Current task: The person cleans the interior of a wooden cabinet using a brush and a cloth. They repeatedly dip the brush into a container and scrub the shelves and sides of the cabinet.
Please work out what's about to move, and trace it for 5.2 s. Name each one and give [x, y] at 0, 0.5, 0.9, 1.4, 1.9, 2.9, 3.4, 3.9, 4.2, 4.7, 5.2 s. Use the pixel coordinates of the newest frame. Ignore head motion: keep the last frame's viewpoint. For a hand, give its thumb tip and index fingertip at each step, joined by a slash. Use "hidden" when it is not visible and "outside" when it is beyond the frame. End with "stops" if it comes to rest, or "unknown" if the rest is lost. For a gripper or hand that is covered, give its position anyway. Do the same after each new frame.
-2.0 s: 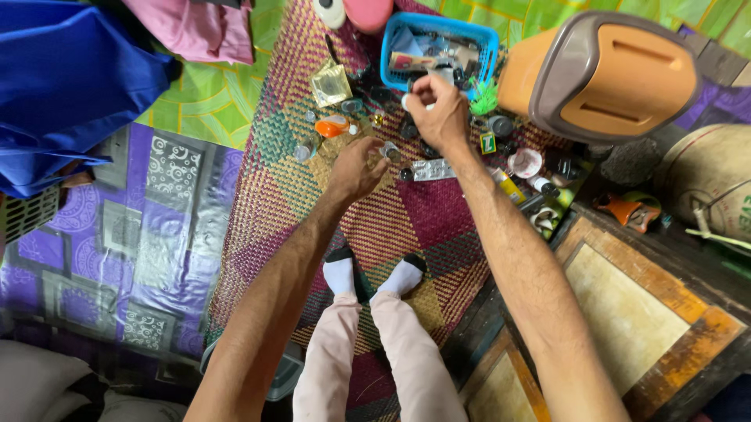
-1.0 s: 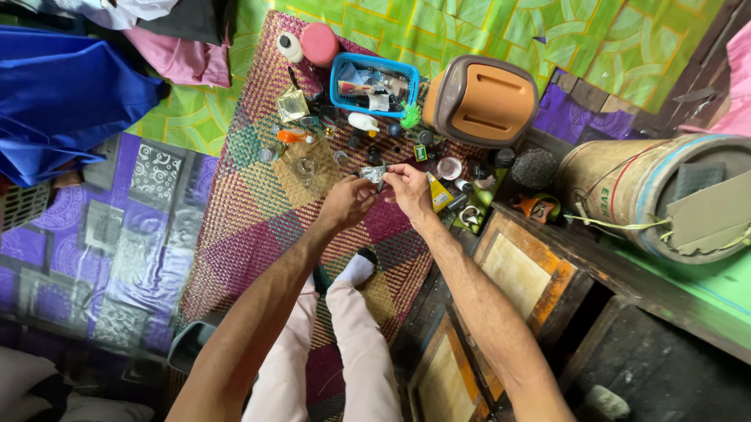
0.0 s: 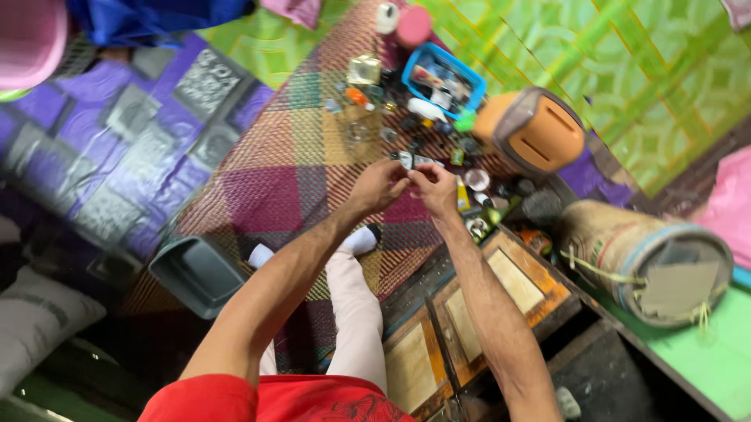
small wristwatch: [407, 163] [397, 180] [381, 188] [352, 139] [340, 98] [488, 152] [477, 175] [477, 187] [479, 188] [487, 185] [510, 181]
left hand: [407, 182]/[401, 177] [393, 194]/[391, 190] [379, 200]/[377, 199] [349, 152]/[348, 152] [333, 101]/[332, 100] [437, 125]/[432, 125] [445, 143]/[441, 143] [463, 155]/[461, 155] [473, 159]/[471, 158] [466, 151]/[463, 150] [463, 145]/[461, 142]
right hand: [412, 171]/[413, 168] [404, 184]/[405, 179] [388, 190]/[389, 184] [361, 141]/[360, 136] [356, 93]/[360, 90] [482, 155]/[483, 157] [476, 175]/[472, 172] [473, 187]/[471, 183] [475, 189]/[472, 187] [483, 184]/[485, 187] [487, 161]/[482, 162]

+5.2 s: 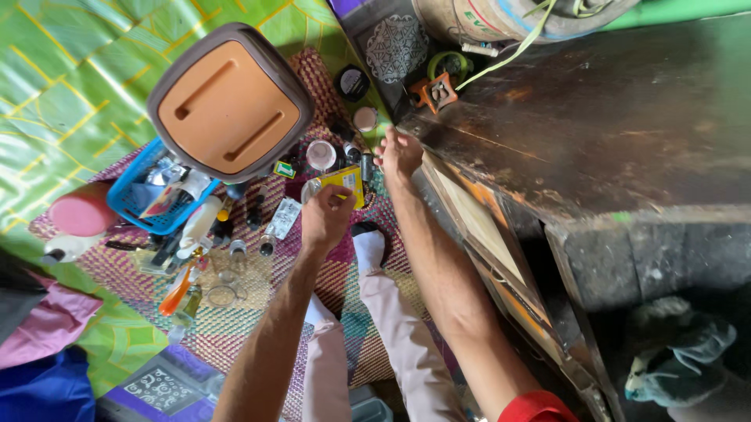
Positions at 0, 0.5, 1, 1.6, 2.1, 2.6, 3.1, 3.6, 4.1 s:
pink plastic water dipper: hidden [749, 392] [749, 392] [749, 392] [749, 392] [749, 392] outside outside outside
left hand: [352, 197]/[347, 193] [352, 247]/[337, 252] [402, 333]/[387, 316] outside outside outside outside outside outside
right hand: [390, 128]/[390, 135] [377, 167]/[374, 173] [464, 253]/[469, 250] outside outside outside/[700, 389] outside/[744, 389] outside/[715, 417] outside

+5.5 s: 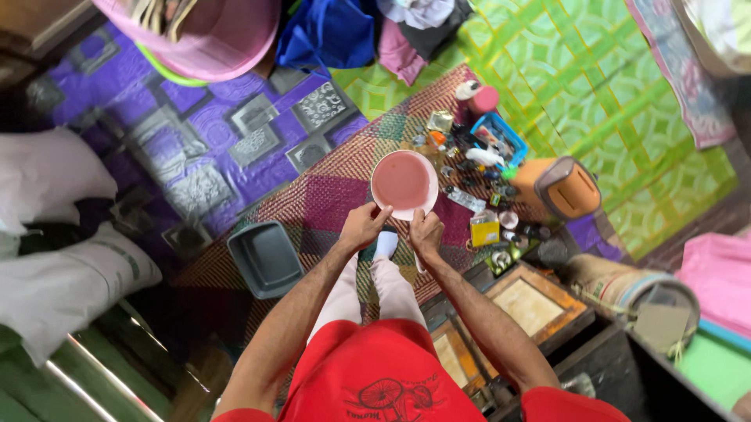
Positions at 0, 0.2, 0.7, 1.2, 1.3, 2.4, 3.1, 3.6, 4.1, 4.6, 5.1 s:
pink plastic water dipper: [404, 184] [403, 176] [370, 173] [361, 198] [360, 200] [359, 199] [316, 153] stops
left hand: [390, 209]/[378, 217] [393, 200]/[382, 209] [357, 188]/[351, 196] [350, 211]/[345, 217] [349, 213]/[345, 218] [351, 212]/[348, 215] [335, 201]/[334, 203] [345, 197]/[342, 198] [363, 198]/[361, 196] [361, 183]/[358, 171] [356, 157]/[357, 143]
right hand: [420, 208]/[416, 226] [423, 196]/[423, 206] [388, 185]/[388, 194] [375, 210]/[377, 220] [373, 213]/[375, 223] [367, 209]/[371, 213] [351, 202]/[355, 187] [350, 192]/[353, 173] [368, 187]/[374, 167] [367, 180]/[374, 159] [377, 159]/[390, 141]

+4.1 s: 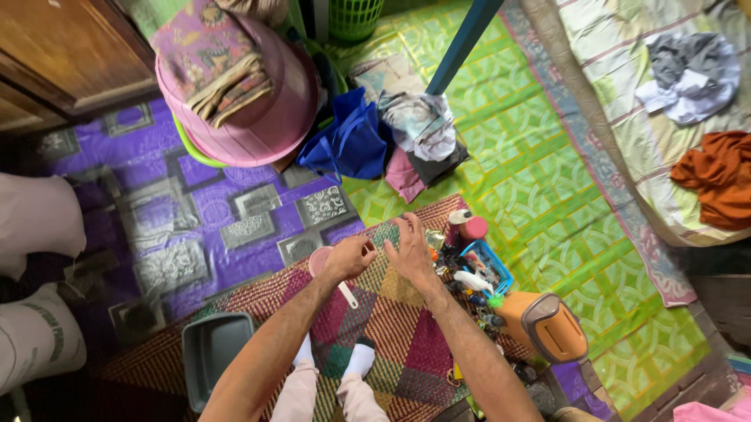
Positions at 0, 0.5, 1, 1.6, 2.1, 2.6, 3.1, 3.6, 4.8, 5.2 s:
paintbrush with teal-tipped handle: hidden hidden outside outside outside outside outside outside [478, 420] outside
left hand: [374, 254]/[370, 252] [377, 236]/[373, 223] [375, 206]/[375, 191] [413, 271]/[423, 260] [432, 367]/[441, 357] [429, 403]/[433, 391] [421, 405]/[425, 393] outside/[443, 415] [440, 407]/[447, 387] outside
right hand: [386, 242]/[396, 219] [387, 233]/[398, 209] [401, 210]/[417, 192] [439, 301]/[466, 299] [448, 397]/[474, 402] outside outside outside [450, 419]/outside outside

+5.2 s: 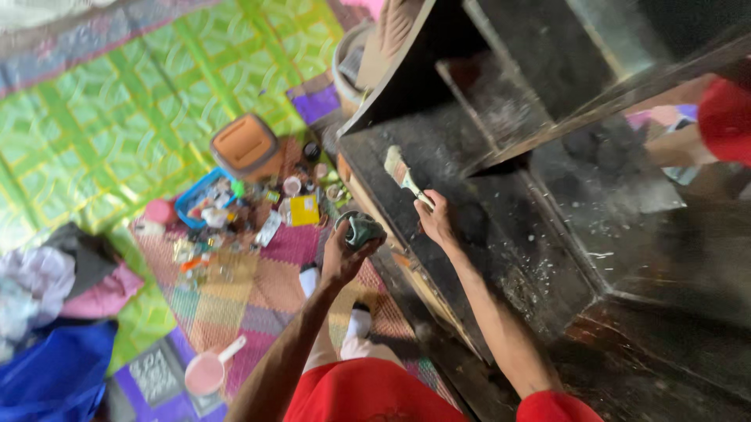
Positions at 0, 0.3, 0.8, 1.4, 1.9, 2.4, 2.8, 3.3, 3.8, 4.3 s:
light blue cloth: [360, 230] [401, 183] [467, 112] [519, 58] [525, 40] [527, 57] [522, 62] [527, 62] [531, 62] [538, 68]
paintbrush with teal-tipped handle: [405, 177] [466, 119] outside outside outside outside outside outside outside outside
left hand: [376, 241]/[362, 224] [418, 206]/[409, 178] [466, 141]/[475, 102] [529, 92]/[526, 37] [534, 75]/[531, 26] [538, 91]/[531, 47] [531, 92]/[528, 47] [536, 95]/[530, 51] [539, 101]/[539, 55] [546, 103]/[545, 51]
right hand: [417, 203]/[419, 197] [481, 165]/[491, 148] outside outside outside outside outside outside outside outside

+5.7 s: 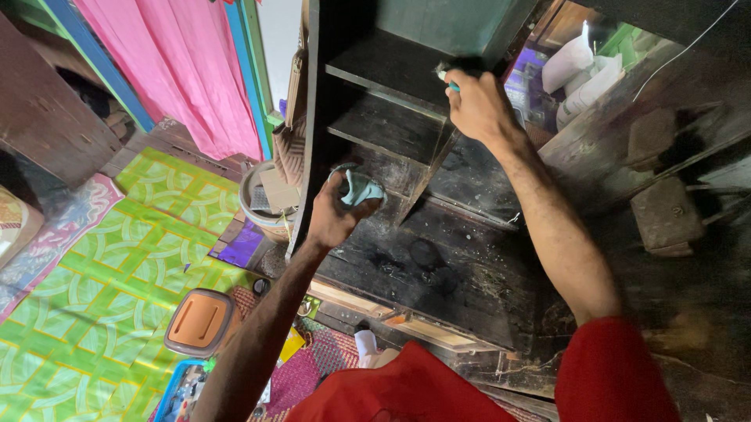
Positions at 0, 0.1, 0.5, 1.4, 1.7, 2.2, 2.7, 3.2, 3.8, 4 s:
light blue cloth: [361, 189] [361, 189] [365, 194] [355, 203] [352, 206] [330, 210] [306, 217] [303, 218] [310, 221] [310, 225]
paintbrush with teal-tipped handle: [445, 76] [437, 85] [404, 123] [407, 151] [411, 126] [374, 155] [363, 118] [336, 155] [356, 149] [384, 168]
left hand: [373, 202]/[361, 176] [373, 202]/[361, 176] [379, 208]/[367, 187] [374, 216]/[357, 193] [371, 220]/[352, 196] [352, 224]/[327, 199] [327, 228]/[302, 204] [325, 229]/[301, 209] [329, 236]/[307, 211] [330, 239]/[307, 211]
right hand: [447, 89]/[444, 80] [443, 97]/[438, 86] [416, 142]/[407, 128] [416, 160]/[413, 153] [420, 143]/[415, 131] [387, 161]/[383, 153] [368, 132]/[366, 117] [359, 166]/[350, 159] [382, 153]/[372, 145] [407, 167]/[395, 161]

